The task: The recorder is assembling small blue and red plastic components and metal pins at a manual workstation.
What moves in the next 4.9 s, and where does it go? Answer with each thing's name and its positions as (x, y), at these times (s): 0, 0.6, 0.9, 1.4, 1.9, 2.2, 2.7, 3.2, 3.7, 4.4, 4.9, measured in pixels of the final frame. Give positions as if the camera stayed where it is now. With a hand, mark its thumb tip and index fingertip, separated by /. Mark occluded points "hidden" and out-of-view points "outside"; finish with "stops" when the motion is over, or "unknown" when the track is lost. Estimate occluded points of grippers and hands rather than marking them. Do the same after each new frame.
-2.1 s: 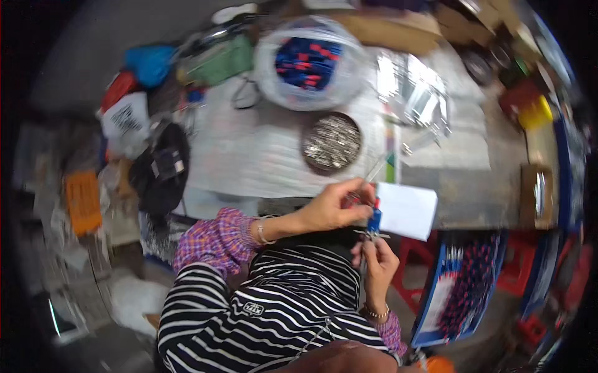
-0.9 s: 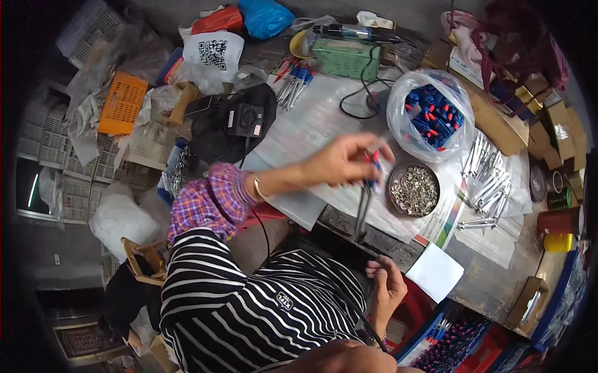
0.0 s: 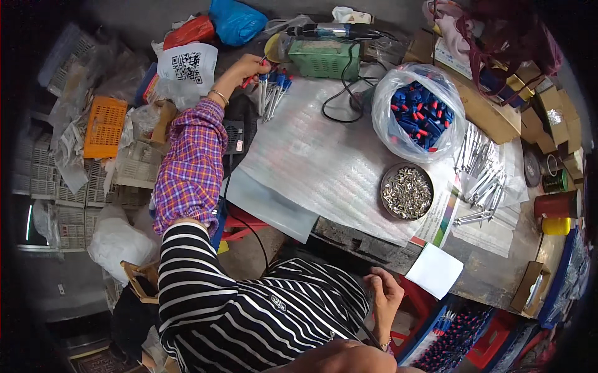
red-handled screwdriver: (256, 71) (253, 72) (258, 64) (429, 84) (376, 64) (382, 68) (375, 82) (380, 120) (368, 137) (359, 152) (367, 160)
left hand: (269, 68)/(266, 71) (262, 74)/(266, 71) (265, 72)/(270, 65) (419, 99)/(426, 89) (380, 77)/(384, 62) (387, 85)/(390, 67) (377, 96)/(386, 76) (370, 115)/(390, 108) (356, 135)/(375, 126) (349, 150)/(366, 142) (356, 155)/(372, 151)
right hand: (375, 277)/(372, 271) (373, 276)/(371, 270) (386, 280)/(385, 271) (436, 185)/(439, 162) (437, 127)/(445, 112) (439, 112)/(438, 95) (450, 134)/(452, 121) (442, 153)/(443, 137) (435, 162)/(436, 153) (442, 153)/(445, 142) (432, 170)/(434, 157)

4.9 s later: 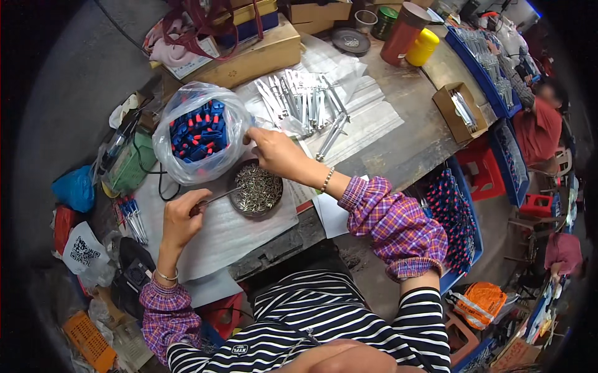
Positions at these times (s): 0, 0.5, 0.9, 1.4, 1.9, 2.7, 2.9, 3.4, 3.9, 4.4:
red-handled screwdriver: (210, 200) (215, 203) (225, 207) (230, 208) (230, 211) (286, 219) (316, 226) (317, 195) (312, 191) (302, 189)
metal compass body: (332, 138) (326, 145) (329, 148) (329, 152) (332, 155) (386, 193) (390, 227) (364, 225) (362, 227) (346, 231)
left hand: (201, 206)/(206, 193) (211, 208)/(213, 197) (223, 210)/(227, 199) (230, 211)/(234, 201) (230, 215)/(233, 206) (286, 229)/(291, 219) (310, 235)/(317, 219) (310, 203)/(318, 187) (305, 197)/(316, 182) (295, 199)/(302, 185)
right hand: (259, 150)/(249, 141) (339, 139)/(326, 133) (337, 139)/(329, 131) (334, 143)/(334, 140) (340, 145)/(339, 143) (388, 205)/(388, 194) (387, 235)/(387, 227) (354, 230)/(354, 223) (354, 231)/(354, 226) (338, 235)/(338, 227)

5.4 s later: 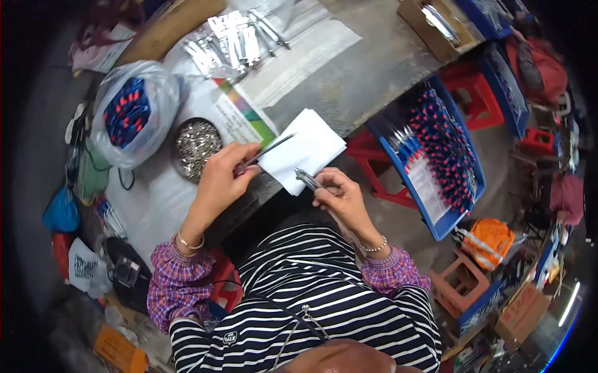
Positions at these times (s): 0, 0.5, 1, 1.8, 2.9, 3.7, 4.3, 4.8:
red-handled screwdriver: (259, 156) (259, 155) (259, 159) (247, 161) (266, 171) (263, 165) (269, 175) (272, 170)
metal compass body: (312, 184) (306, 184) (310, 191) (305, 181) (289, 202) (285, 192) (281, 195) (289, 196)
left hand: (253, 168)/(255, 145) (257, 169)/(259, 151) (258, 171)/(261, 155) (266, 179)/(269, 177) (281, 190)/(281, 180) (279, 187)/(275, 176) (275, 192)/(265, 190) (279, 188)/(276, 183)
right hand: (315, 194)/(313, 185) (309, 192)/(310, 185) (316, 198)/(312, 190) (315, 192)/(308, 174) (285, 208)/(283, 185) (282, 205)/(275, 198) (281, 209)/(274, 199) (286, 203)/(277, 199)

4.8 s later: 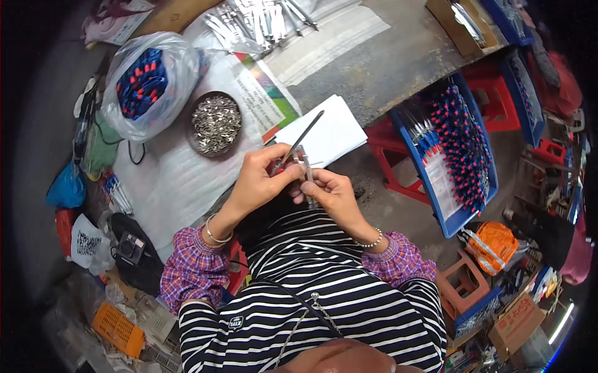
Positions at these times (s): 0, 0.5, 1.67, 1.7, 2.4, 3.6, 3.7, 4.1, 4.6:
red-handled screwdriver: (292, 150) (285, 145) (277, 128) (277, 125) (274, 117) (256, 142) (259, 138) (259, 166) (281, 168)
metal compass body: (307, 178) (306, 175) (320, 170) (320, 169) (327, 158) (312, 165) (310, 171) (297, 190) (305, 204)
left hand: (298, 169)/(295, 163) (296, 163)/(296, 156) (294, 144)/(299, 138) (295, 143)/(300, 136) (291, 136)/(295, 126) (277, 150)/(279, 143) (278, 154)/(281, 149) (277, 176)/(278, 176) (286, 191)/(287, 188)
right hand: (303, 185)/(294, 181) (304, 182)/(296, 180) (326, 181)/(327, 173) (327, 181)/(327, 173) (328, 165)/(327, 167) (319, 177)/(319, 167) (317, 185)/(315, 173) (307, 200)/(306, 188) (308, 210)/(304, 212)

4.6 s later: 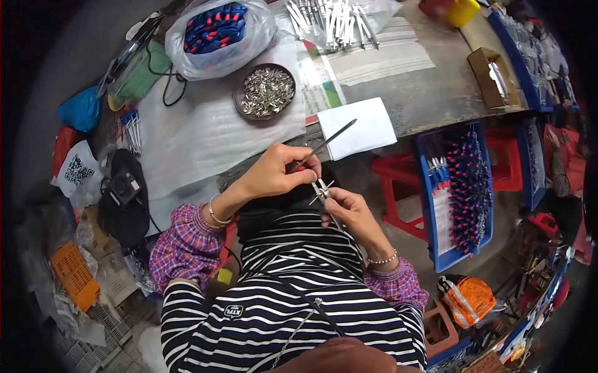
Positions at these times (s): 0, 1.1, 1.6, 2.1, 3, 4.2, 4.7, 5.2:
red-handled screwdriver: (313, 153) (316, 151) (187, 63) (205, 78) (213, 87) (181, 52) (218, 49) (226, 46)
metal compass body: (324, 194) (322, 191) (299, 131) (254, 57) (273, 37) (292, 39) (333, 73) (322, 179)
left hand: (311, 176)/(312, 173) (311, 177)/(319, 167) (189, 76)/(192, 64) (206, 88)/(214, 71) (210, 91)/(218, 74) (186, 54)/(188, 41) (208, 57)/(217, 35) (207, 55)/(221, 29)
right hand: (324, 201)/(318, 204) (322, 195)/(316, 204) (311, 139)/(308, 132) (267, 60)/(266, 57) (278, 42)/(278, 47) (288, 36)/(282, 46) (333, 76)/(325, 89) (322, 183)/(313, 190)

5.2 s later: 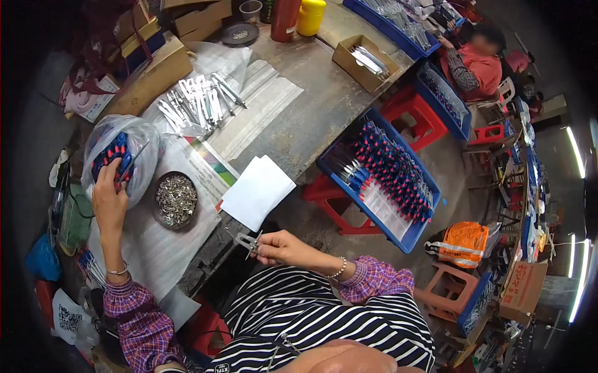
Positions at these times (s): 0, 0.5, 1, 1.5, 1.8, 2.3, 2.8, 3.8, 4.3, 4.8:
red-handled screwdriver: (127, 170) (117, 172) (113, 164) (101, 162) (90, 171) (214, 220) (216, 215) (204, 210) (204, 214) (216, 222)
metal compass body: (254, 246) (251, 263) (258, 259) (273, 236) (287, 220) (308, 185) (307, 186) (274, 236) (259, 251) hidden
blue plastic cap with red tip: hidden hidden hidden hidden (108, 178) (240, 250) (243, 243) (236, 233) (231, 237) (232, 243)
left hand: (117, 184)/(117, 157) (111, 181)/(113, 160) (119, 172)/(120, 159) (112, 166)/(111, 155) (107, 173)/(105, 164) (228, 244)/(233, 221) (230, 238)/(233, 216) (224, 232)/(226, 218) (219, 233)/(219, 229) (222, 242)/(224, 232)
right hand: (256, 250)/(253, 258) (253, 267)/(253, 275) (259, 264)/(260, 271) (276, 241)/(274, 247) (289, 224)/(283, 229) (310, 191)/(305, 192) (310, 192)/(306, 194) (278, 239)/(274, 243) (262, 254)/(263, 261) unknown

